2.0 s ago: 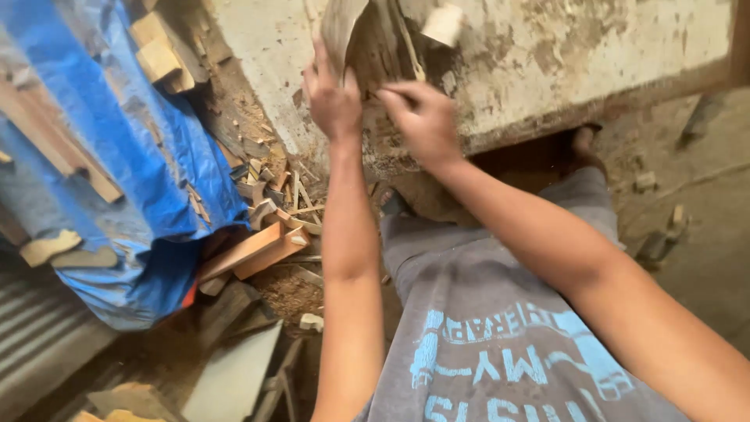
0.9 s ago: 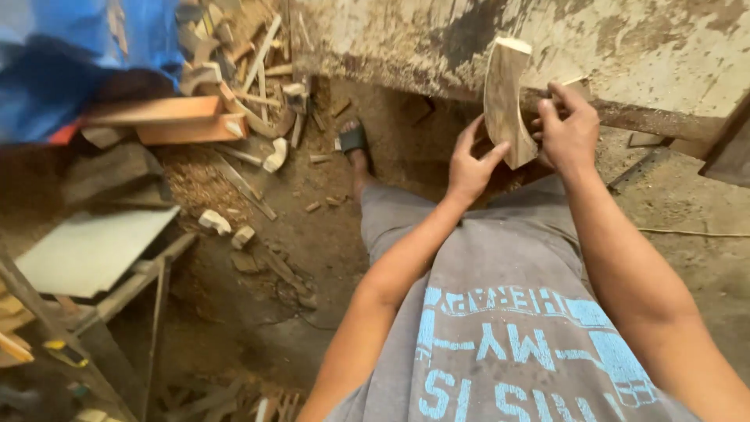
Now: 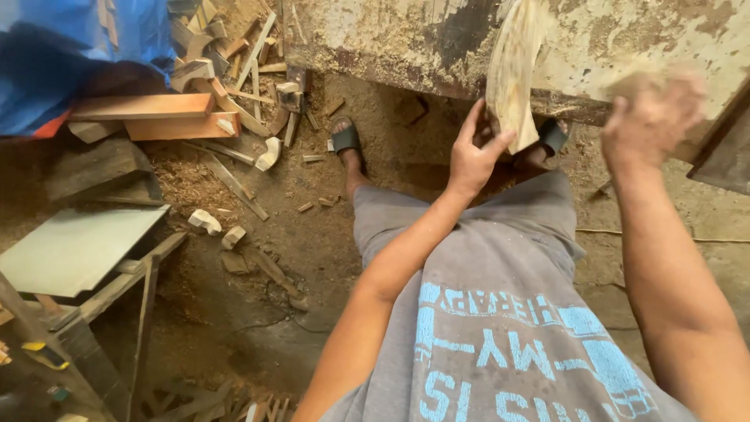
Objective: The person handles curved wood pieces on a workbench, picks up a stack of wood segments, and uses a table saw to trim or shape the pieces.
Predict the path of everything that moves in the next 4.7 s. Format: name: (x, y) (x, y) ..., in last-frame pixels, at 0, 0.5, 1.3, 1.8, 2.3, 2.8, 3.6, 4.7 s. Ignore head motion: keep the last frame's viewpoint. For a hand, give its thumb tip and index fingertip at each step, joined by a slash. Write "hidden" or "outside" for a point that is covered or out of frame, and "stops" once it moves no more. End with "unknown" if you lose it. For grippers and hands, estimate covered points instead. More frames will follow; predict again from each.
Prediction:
curved wood piece with dark grain: (513, 73) (510, 41) (507, 21) (508, 11) outside outside outside outside
left hand: (510, 131)/(483, 99) (518, 124)/(486, 87) (520, 97)/(489, 63) (523, 85)/(493, 51) (517, 70)/(490, 29) (512, 70)/(485, 30) (508, 60)/(484, 13) (501, 24)/(500, 12)
right hand: (610, 85)/(618, 76) (517, 66)/(519, 35) (520, 42)/(516, 1) (522, 26)/outside (524, 9)/outside (522, 9)/outside outside outside

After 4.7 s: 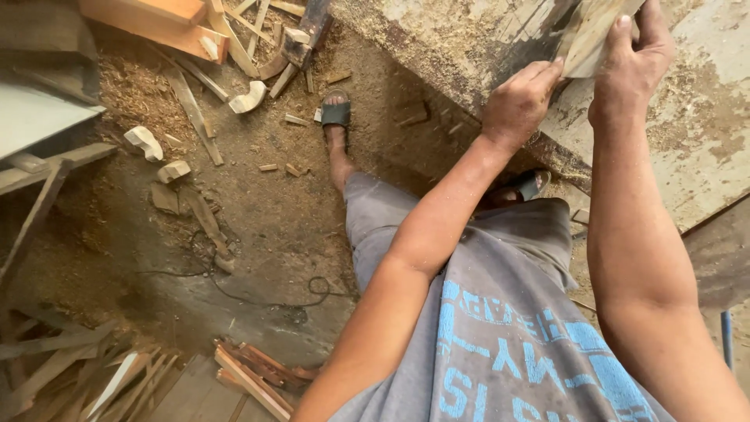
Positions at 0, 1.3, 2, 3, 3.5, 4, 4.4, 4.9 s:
curved wood piece with dark grain: (595, 29) (612, 5) outside (621, 64) (593, 136) (568, 106) (574, 72) (583, 58)
left hand: (559, 74)/(561, 62) (596, 59)/(598, 76) (598, 50)/(599, 70) (556, 169)/(552, 171) (573, 207)/(553, 157) (541, 185)/(517, 136) (558, 158)/(540, 120) (562, 146)/(546, 107)
right hand: (624, 17)/outside outside outside (694, 57)/outside (602, 170)/(571, 160) (561, 129)/(581, 102) (571, 114)/(587, 81) (578, 100)/(596, 67)

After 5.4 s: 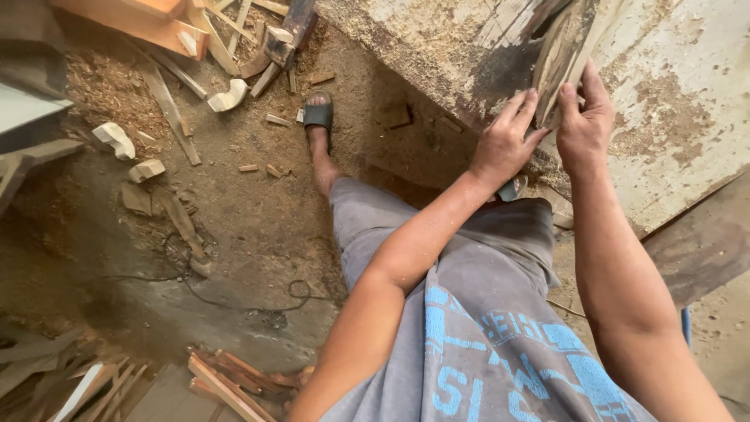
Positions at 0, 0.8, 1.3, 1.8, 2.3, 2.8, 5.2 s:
curved wood piece with dark grain: (570, 53) (576, 38) (576, 34) (582, 31) (648, 54) (595, 248) outside
left hand: (547, 130)/(533, 87) (538, 113)/(533, 78) (541, 89)/(537, 68) (544, 77)/(544, 61) (593, 131)/(615, 106) (574, 276)/(588, 237) outside
right hand: (566, 84)/(580, 51) (568, 65)/(590, 34) (579, 49)/(598, 18) (591, 33)/outside (678, 65)/(642, 59) (603, 300)/(587, 252) unknown

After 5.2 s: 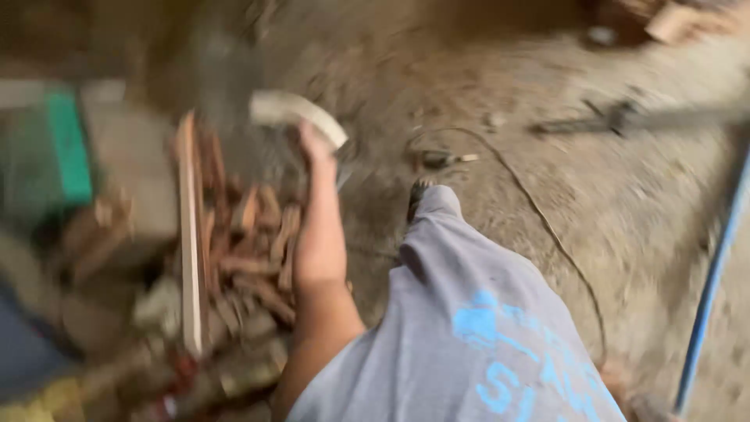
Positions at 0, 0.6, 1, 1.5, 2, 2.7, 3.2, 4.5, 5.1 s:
curved wood piece with dark grain: (299, 115) (205, 154) (194, 115) (185, 29) outside outside outside (28, 17) (22, 20)
short chunky wood block: hidden hidden hidden hidden hidden (46, 68) (46, 68) (46, 68) (19, 77)
left hand: (253, 75)/(234, 68) (199, 174)/(194, 151) (183, 129)/(186, 113) (166, 52)/(162, 55) (91, 24)/(89, 29) outside outside (25, 32)/(10, 23) outside

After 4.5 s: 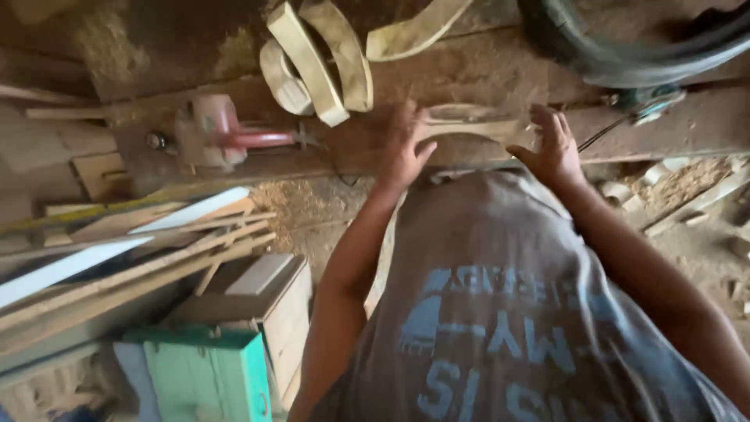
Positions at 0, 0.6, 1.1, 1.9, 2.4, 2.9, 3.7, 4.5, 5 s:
curved wood piece with dark grain: (471, 123) (440, 82) (415, 89) (456, 71) (454, 59) (443, 62) (418, 63) (418, 63) (456, 22)
short chunky wood block: (281, 80) (261, 57) (309, 70) (504, 87) (506, 69) (500, 71) (500, 66) (500, 66) (507, 38)
long pale curved wood piece: (420, 30) (420, 30) (420, 30) (420, 30) (420, 30) (420, 30) (420, 30) outside outside
pale curved wood segment: (307, 64) (307, 64) (307, 64) (307, 64) (307, 64) (307, 64) (287, 21) (293, 11) (293, 11)
dark gray round rim: (645, 18) (645, 18) (645, 18) (645, 18) (645, 18) (645, 18) outside outside outside
left hand: (435, 140)/(427, 108) (282, 49)/(263, 57) (301, 77)/(312, 51) (427, 90)/(426, 48) (425, 79)/(421, 35) (416, 68)/(404, 29) (346, 53)/(293, 29) outside (422, 45)/outside
right hand: (508, 143)/(532, 99) (478, 99)/(488, 64) (468, 97)/(478, 61) (490, 109)/(520, 61) (491, 94)/(517, 49) (500, 107)/(533, 51) outside (519, 128)/(553, 97) (494, 56)/(520, 24)

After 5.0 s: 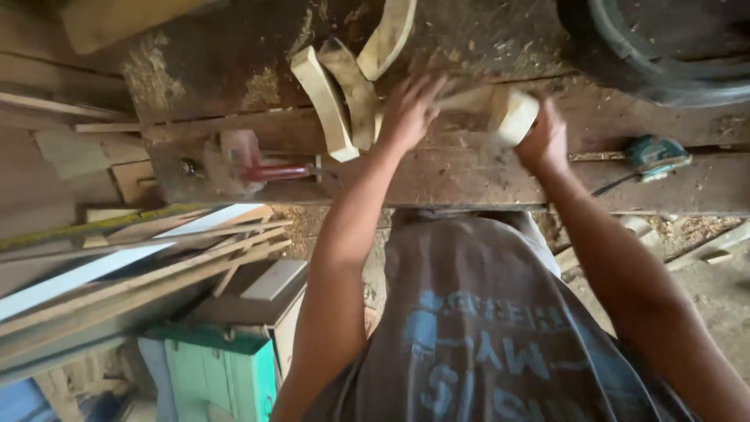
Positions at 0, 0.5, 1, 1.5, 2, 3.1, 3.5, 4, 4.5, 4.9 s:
curved wood piece with dark grain: (466, 98) (463, 42) (433, 50) stops
short chunky wood block: (513, 116) (517, 51) (511, 54) stops
long pale curved wood piece: (390, 35) (390, 35) (399, 0) (323, 11) (527, 147) (554, 94) (555, 185) (546, 164) (520, 43) (602, 85)
pale curved wood segment: (325, 103) (325, 103) (325, 103) (325, 103) (325, 103) (301, 104) (302, 112) stops
brownish curved wood segment: (355, 91) (355, 91) (355, 91) (355, 91) (355, 91) (336, 93) (334, 100) stops
dark gray round rim: (668, 29) (668, 29) (668, 29) (668, 29) (668, 29) (668, 29) (668, 29) (668, 29) outside outside
left hand: (437, 114)/(442, 77) (437, 68)/(439, 26) (413, 15)/outside (343, 8)/outside (496, 192)/(494, 145) (347, 151)/(344, 125) (401, 154)/(400, 146) (578, 193)/(579, 167) (627, 56)/(543, 8) (700, 79)/(597, 55)
right hand: (502, 127)/(527, 100) (498, 69)/(530, 35) (622, 114)/(622, 112) (690, 126)/(685, 124) (499, 158)/(533, 129) (544, 124)/(585, 96) (558, 211)/(582, 181) (627, 186)/(638, 140) outside outside

